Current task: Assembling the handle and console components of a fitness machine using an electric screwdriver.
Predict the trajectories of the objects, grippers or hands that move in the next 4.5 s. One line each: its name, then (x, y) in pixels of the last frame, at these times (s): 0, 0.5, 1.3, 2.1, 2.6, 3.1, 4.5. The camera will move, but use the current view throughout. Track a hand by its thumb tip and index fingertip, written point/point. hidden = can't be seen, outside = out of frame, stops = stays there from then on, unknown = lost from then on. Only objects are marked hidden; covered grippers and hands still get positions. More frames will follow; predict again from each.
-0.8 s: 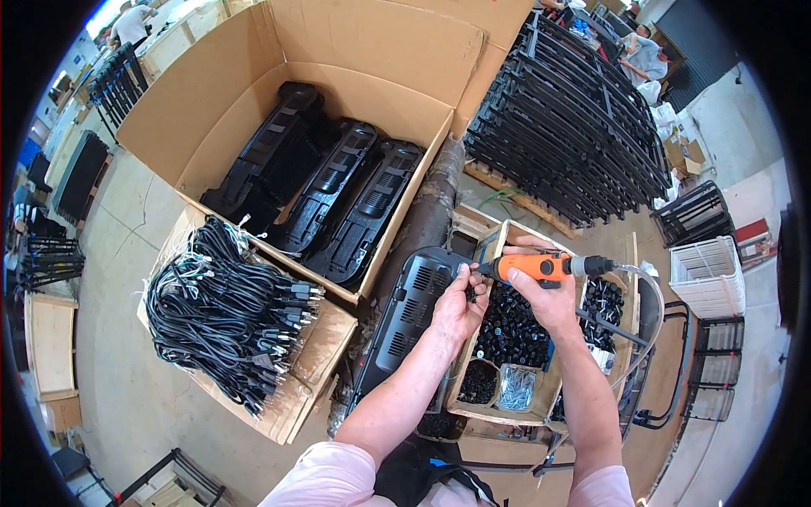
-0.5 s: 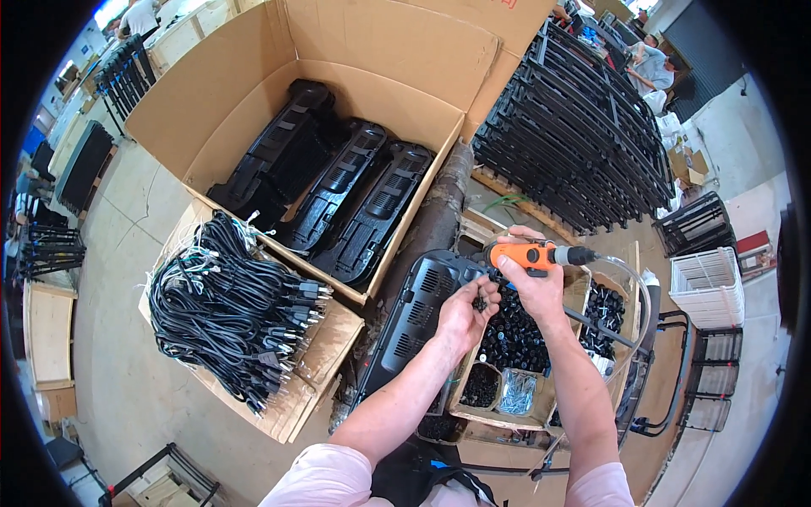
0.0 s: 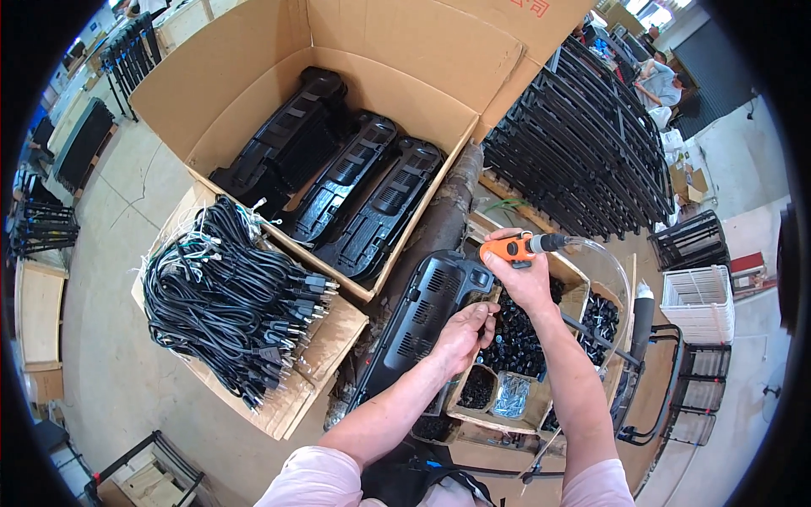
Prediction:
orange electric screwdriver: (517, 247) (515, 244) (525, 281) (474, 260) (503, 274) (567, 456) (487, 475)
handful of small black screws: (483, 332) (471, 324) (446, 304) (460, 349) (435, 389) (423, 405) hidden
left hand: (484, 306)/(498, 310) (471, 295)/(483, 299) (437, 276)/(451, 276) (454, 328)/(469, 327) (432, 370)/(448, 370) (425, 386)/(437, 389) (460, 454)/(432, 450)
right hand: (488, 258)/(496, 239) (489, 256)/(498, 231) (490, 291)/(500, 255) (441, 274)/(447, 255) (466, 286)/(480, 250) (557, 457)/(575, 435) (494, 476)/(490, 470)

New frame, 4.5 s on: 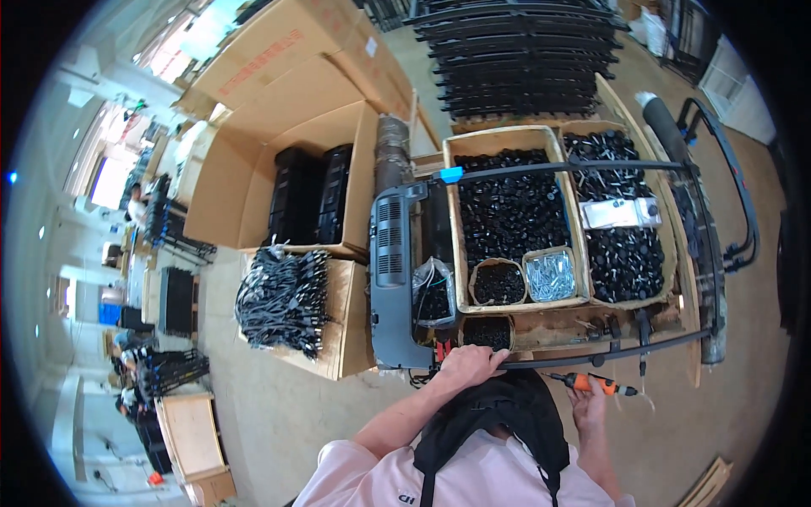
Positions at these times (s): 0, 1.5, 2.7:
orange electric screwdriver: (592, 383) (540, 334) hidden
black vented console with handle frame: (393, 264) (409, 257) (214, 295)
left hand: (505, 353)/(484, 362) (509, 382)/(504, 377) (238, 399)/(243, 390)
right hand: (591, 378)/(588, 373) (521, 159)/(535, 159) (327, 441)/(318, 422)

